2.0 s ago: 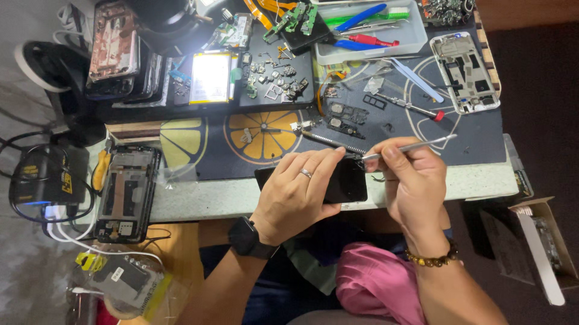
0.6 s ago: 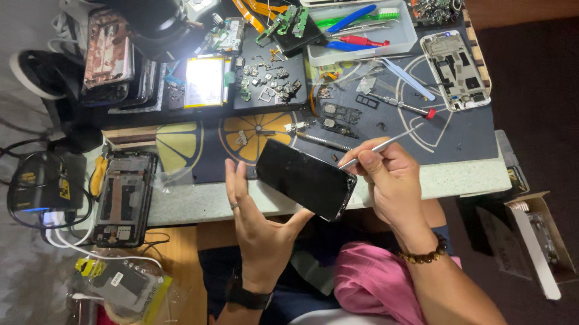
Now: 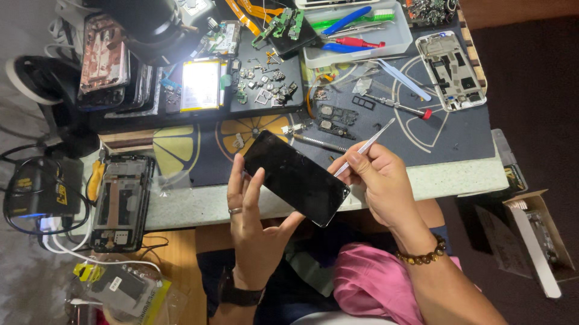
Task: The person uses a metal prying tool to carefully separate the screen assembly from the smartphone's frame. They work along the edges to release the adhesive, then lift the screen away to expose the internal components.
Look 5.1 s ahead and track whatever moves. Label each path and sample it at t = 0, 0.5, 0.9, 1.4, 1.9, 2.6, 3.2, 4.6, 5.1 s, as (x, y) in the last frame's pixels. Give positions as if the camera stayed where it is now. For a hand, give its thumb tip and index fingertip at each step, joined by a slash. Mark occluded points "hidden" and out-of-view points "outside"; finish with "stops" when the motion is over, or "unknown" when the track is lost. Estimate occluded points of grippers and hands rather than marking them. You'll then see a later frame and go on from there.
black phone screen panel: (295, 178) (299, 169) (297, 172) (285, 160) (281, 155) (287, 147) (285, 147) (296, 146) (300, 147)
silver phone frame with black pad: (297, 180) (301, 171) (299, 174) (289, 162) (285, 156) (290, 149) (288, 149) (299, 148) (303, 149)
flat metal prying tool: (365, 147) (369, 148) (365, 153) (359, 180) (361, 184) (361, 197) (366, 183) (365, 195) (375, 179)
left hand: (305, 209)/(260, 169) (291, 199)/(267, 167) (284, 208)/(281, 177) (322, 202)/(260, 155) (313, 196)/(259, 145) (316, 190)/(288, 143) (315, 191)/(280, 138) (319, 192)/(274, 138) (320, 196)/(274, 140)
right hand: (354, 152)/(345, 160) (356, 154)/(348, 157) (349, 162)/(342, 168) (336, 181)/(331, 179) (333, 182)/(332, 178) (338, 185)/(331, 179) (342, 178)/(331, 175) (341, 181)/(336, 174) (351, 175)/(341, 171)

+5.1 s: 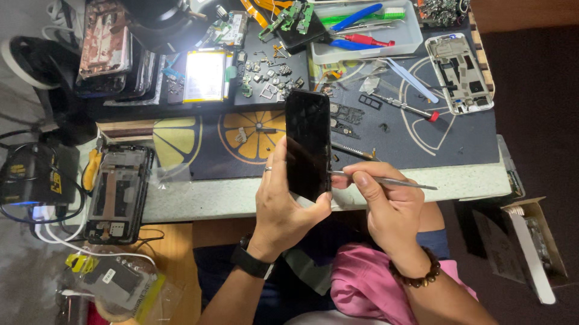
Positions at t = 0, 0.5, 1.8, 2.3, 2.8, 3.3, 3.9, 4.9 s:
black phone screen panel: (308, 144) (309, 145) (319, 149) (317, 148) (314, 154) (321, 156) (321, 154) (326, 155)
silver phone frame with black pad: (311, 146) (312, 147) (325, 151) (324, 151) (321, 156) (328, 159) (330, 158) (337, 159)
flat metal prying tool: (384, 180) (377, 189) (397, 170) (385, 186) (385, 198) (396, 176) (402, 189) (398, 187)
left hand: (326, 195)/(282, 135) (326, 195)/(288, 137) (330, 202)/(295, 138) (337, 200)/(302, 136) (332, 189)/(305, 147) (339, 191)/(315, 158) (343, 186)/(307, 145) (347, 191)/(315, 145)
right hand: (359, 175)/(349, 171) (356, 176)/(349, 170) (379, 161)/(370, 157) (359, 176)/(354, 168) (360, 183)/(357, 172) (371, 171)/(362, 165) (376, 171)/(371, 166) (373, 171)/(368, 164)

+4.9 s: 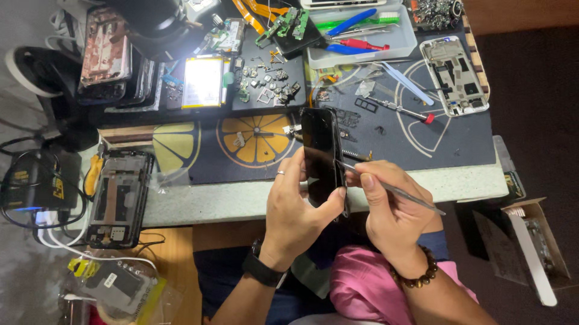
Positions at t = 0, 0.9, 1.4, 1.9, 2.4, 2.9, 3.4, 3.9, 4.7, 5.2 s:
black phone screen panel: (320, 158) (306, 155) (315, 157) (312, 158) (312, 158) (304, 157) (300, 158) (301, 157) (302, 159) (304, 162)
silver phone frame with black pad: (331, 162) (322, 160) (332, 163) (328, 162) (329, 161) (321, 160) stops
flat metal prying tool: (391, 188) (374, 181) (380, 213) (390, 215) (429, 182) (464, 159) (394, 156) (390, 159) (412, 153) (351, 148)
small black adhesive scrap: hidden hidden (341, 181) (365, 162) (369, 182) (369, 182) (369, 182) (369, 182) (369, 182) hidden
left hand: (342, 193)/(310, 149) (333, 181)/(318, 157) (335, 189)/(318, 151) (336, 188)/(312, 147) (337, 186)/(318, 153) (332, 183)/(315, 157) (330, 180)/(313, 150) (331, 180)/(315, 150) (328, 181)/(312, 149) (327, 184)/(314, 155)
right hand: (366, 173)/(361, 166) (363, 173)/(355, 165) (347, 185)/(353, 172) (367, 174)/(369, 166) (411, 158)/(411, 148) (455, 151)/(438, 151) (388, 150)/(375, 151) (376, 152)/(369, 151) (407, 144)/(383, 157) (324, 158)/(329, 161)

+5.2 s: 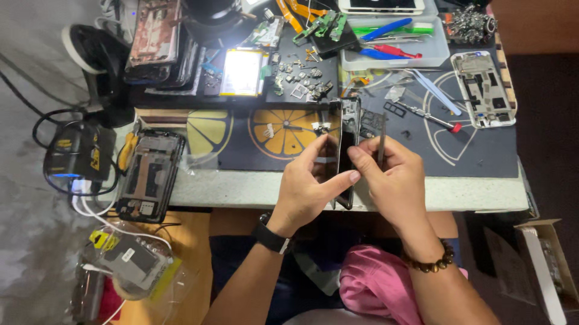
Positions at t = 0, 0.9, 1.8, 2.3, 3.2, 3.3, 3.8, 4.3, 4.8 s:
black phone screen panel: (334, 152) (316, 140) (316, 145) stops
silver phone frame with black pad: (348, 152) (352, 148) (364, 141) (367, 142) (377, 136) (382, 134) (396, 132) (383, 133) (358, 144)
flat metal prying tool: (382, 143) (402, 138) (417, 130) (419, 130) (428, 133) (436, 127) (448, 131) (439, 148) (372, 183)
left hand: (356, 175)/(343, 147) (317, 164)/(330, 157) (313, 163)/(332, 153) (311, 163)/(331, 148) (310, 158)/(331, 139) (310, 155)/(331, 136) (307, 144)/(335, 142) (303, 139)/(332, 139) (303, 134)/(332, 135)
right hand: (353, 150)/(357, 154) (373, 145)/(372, 148) (390, 137)/(388, 138) (392, 139)/(391, 140) (404, 133)/(403, 139) (408, 133)/(408, 136) (421, 131)/(420, 135) (402, 145)/(406, 143) (365, 179)/(346, 161)

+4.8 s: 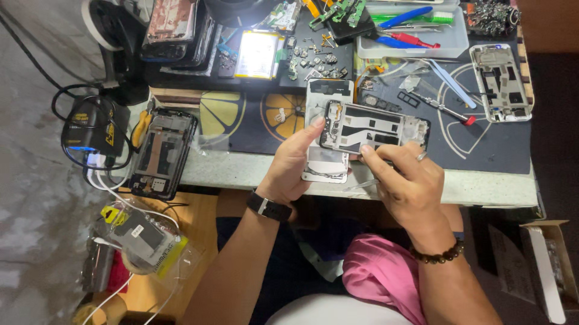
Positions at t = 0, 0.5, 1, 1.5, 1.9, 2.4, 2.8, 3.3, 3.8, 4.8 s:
black phone screen panel: (327, 132) (330, 131) (269, 111) (310, 144) (342, 131) (354, 139) (330, 139) (160, 156) (131, 257) (135, 246)
silver phone frame with black pad: (375, 131) (380, 132) (457, 110) (362, 147) (368, 144) (363, 144) (361, 140) stops
flat metal prying tool: (387, 172) (388, 176) (531, 153) (414, 143) (406, 136) (386, 143) (394, 142) hidden hidden (409, 141)
left hand: (319, 119)/(348, 122) (322, 119)/(350, 121) (240, 101)/(285, 106) (333, 141)/(314, 110) (329, 137)/(322, 105) (335, 148)/(335, 116) (333, 177)/(305, 124) (189, 181)/(146, 146) (157, 266)/(120, 256) (155, 257)/(111, 259)
right hand: (380, 167)/(362, 148) (378, 167)/(364, 149) (471, 119)/(478, 123) (386, 140)/(386, 138) (385, 139)/(387, 137) (367, 144)/(379, 156) (373, 147)/(369, 146) (369, 141)/(367, 143) (364, 147)/(363, 146) (387, 148)/(388, 141)

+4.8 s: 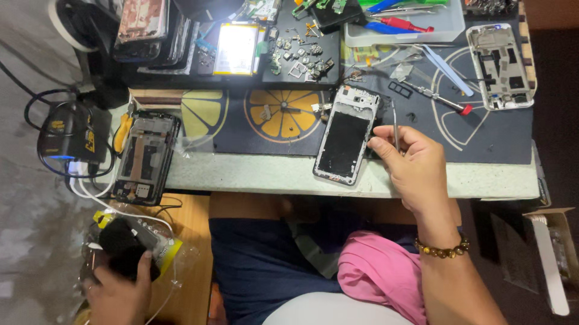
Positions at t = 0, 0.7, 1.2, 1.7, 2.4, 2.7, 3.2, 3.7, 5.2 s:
black phone screen panel: (127, 248) (126, 226) stops
silver phone frame with black pad: (347, 135) (347, 135) (356, 129) (358, 126) (384, 71) (389, 82) (385, 76) (396, 59) (335, 101)
flat metal prying tool: (395, 131) (397, 126) (424, 75) (429, 55) hidden hidden hidden hidden (416, 61)
left hand: (148, 258)/(105, 262) (362, 178)/(331, 134) (361, 164)/(338, 119) (361, 160)/(335, 112) (351, 55)/(373, 31) (331, 39)/(369, 44) (345, 66)/(363, 46) (321, 28)/(364, 43) (335, 59)/(345, 66)
right hand: (373, 140)/(374, 132) (378, 138)/(380, 124) (422, 89)/(414, 80) (419, 65)/(421, 55) (415, 44)/(425, 8) (422, 39)/(430, 5) (436, 23)/(427, 9) (440, 45)/(447, 80) (369, 126)/(376, 123)

